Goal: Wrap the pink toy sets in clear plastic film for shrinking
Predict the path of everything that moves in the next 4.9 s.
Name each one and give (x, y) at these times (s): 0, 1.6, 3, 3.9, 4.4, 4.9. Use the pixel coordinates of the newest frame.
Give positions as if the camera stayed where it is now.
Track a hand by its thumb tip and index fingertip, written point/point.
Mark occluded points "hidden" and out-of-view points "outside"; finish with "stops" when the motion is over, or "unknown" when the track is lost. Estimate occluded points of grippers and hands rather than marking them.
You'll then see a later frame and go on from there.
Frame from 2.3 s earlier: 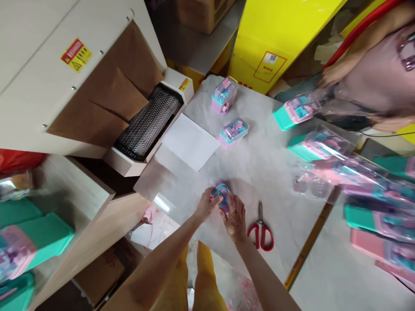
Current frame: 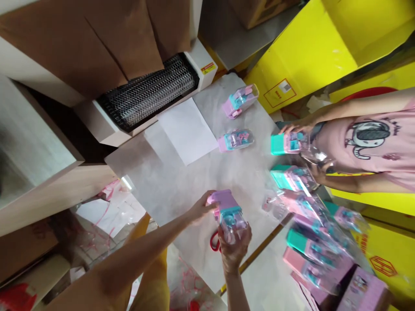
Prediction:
pink and blue toy set box: (225, 210) (224, 176) (185, 209) (193, 204) (189, 202) (182, 213)
clear plastic lid: hidden (232, 186) (192, 214) (194, 212) (188, 206) (172, 215)
left hand: (220, 203)/(220, 194) (190, 202)/(194, 179) (175, 194)/(188, 203) (184, 204)/(184, 193) (197, 222)/(187, 193) (168, 222)/(176, 202)

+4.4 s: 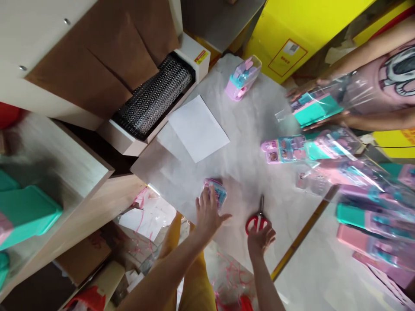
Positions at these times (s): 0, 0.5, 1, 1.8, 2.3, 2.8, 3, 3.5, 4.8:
pink and blue toy set box: (215, 193) (210, 203) (201, 203) (194, 205) (191, 205) (191, 205) (194, 202) (203, 208) (193, 212)
clear plastic lid: (215, 196) (201, 207) (194, 205) (185, 209) (182, 207) (183, 208) (185, 206) (196, 210) (188, 207)
red-handled scissors: (259, 220) (257, 221) (230, 241) (233, 237) (228, 237) (232, 241) (247, 227) (257, 223) (257, 223)
left hand: (227, 211)/(211, 184) (198, 215)/(202, 194) (181, 211)/(197, 200) (169, 208)/(188, 205) (168, 208)/(187, 208) (166, 208)/(187, 210) (169, 206)/(189, 209) (186, 209)/(203, 210) (185, 218)/(196, 199)
right hand: (254, 223)/(264, 218) (251, 225)/(260, 215) (223, 238)/(218, 233) (222, 234)/(220, 234) (214, 235)/(214, 235) (219, 242)/(219, 239) (245, 225)/(245, 219) (219, 215)/(214, 204) (203, 210)/(197, 205)

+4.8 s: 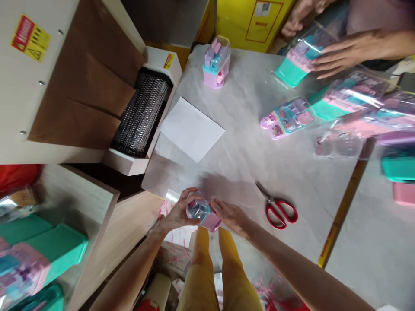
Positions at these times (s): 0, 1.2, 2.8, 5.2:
pink and blue toy set box: (204, 213) (221, 206) (199, 206) (231, 189)
clear plastic lid: (198, 210) (208, 214) (183, 207) (232, 191)
clear plastic film piece: hidden (232, 201) (177, 198) (177, 198)
left hand: (198, 222)/(203, 200) (212, 225)/(209, 209) (189, 199)/(185, 192) (233, 198)/(235, 176)
right hand: (215, 209)/(208, 205) (234, 183)/(229, 191) (242, 192)/(251, 188) (229, 197)/(237, 178)

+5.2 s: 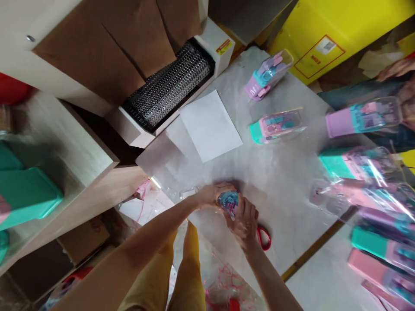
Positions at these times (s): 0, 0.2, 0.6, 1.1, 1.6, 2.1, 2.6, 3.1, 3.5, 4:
clear plastic lid: (231, 205) (233, 206) (241, 201) (252, 190) stops
right hand: (223, 209)/(237, 193) (223, 207)/(238, 192) (236, 205)/(241, 189) (275, 188)/(277, 186) (238, 195)/(234, 192) (242, 208)/(245, 206) (239, 208)/(237, 206) (230, 200)/(230, 205) (223, 209)/(219, 208) (224, 219)/(222, 214)

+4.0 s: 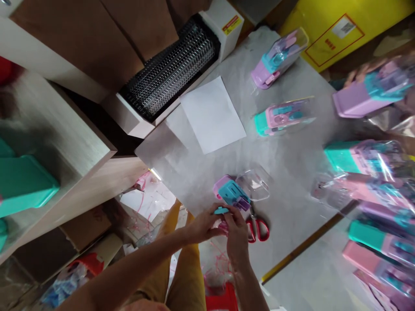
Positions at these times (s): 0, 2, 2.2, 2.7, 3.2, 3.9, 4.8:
left hand: (227, 233)/(229, 222) (232, 224)/(232, 214) (224, 218)/(225, 212) (222, 216)/(227, 207) (225, 222)/(221, 216) (245, 223)/(242, 225) (245, 205)/(239, 198)
right hand: (226, 212)/(223, 206) (235, 193)/(230, 191) (231, 193)/(229, 192) (233, 192)/(230, 187) (236, 191)/(237, 190) (244, 218)/(236, 217) (257, 221)/(257, 225)

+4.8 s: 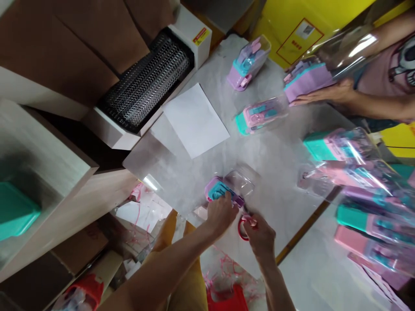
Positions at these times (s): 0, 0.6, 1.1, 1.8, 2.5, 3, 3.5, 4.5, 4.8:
pink and blue toy set box: (222, 192) (222, 195) (221, 195) (221, 200) (218, 197) (221, 194) stops
left hand: (234, 204)/(228, 198) (230, 218)/(227, 220) (226, 222)/(227, 221) (220, 218)/(220, 224) (198, 209)/(201, 209) (219, 192)/(215, 193) (212, 207)/(207, 206) (218, 197)/(210, 204) (216, 197)/(210, 203)
right hand: (247, 219)/(247, 223) (250, 205)/(246, 201) (236, 200)/(232, 202) unknown

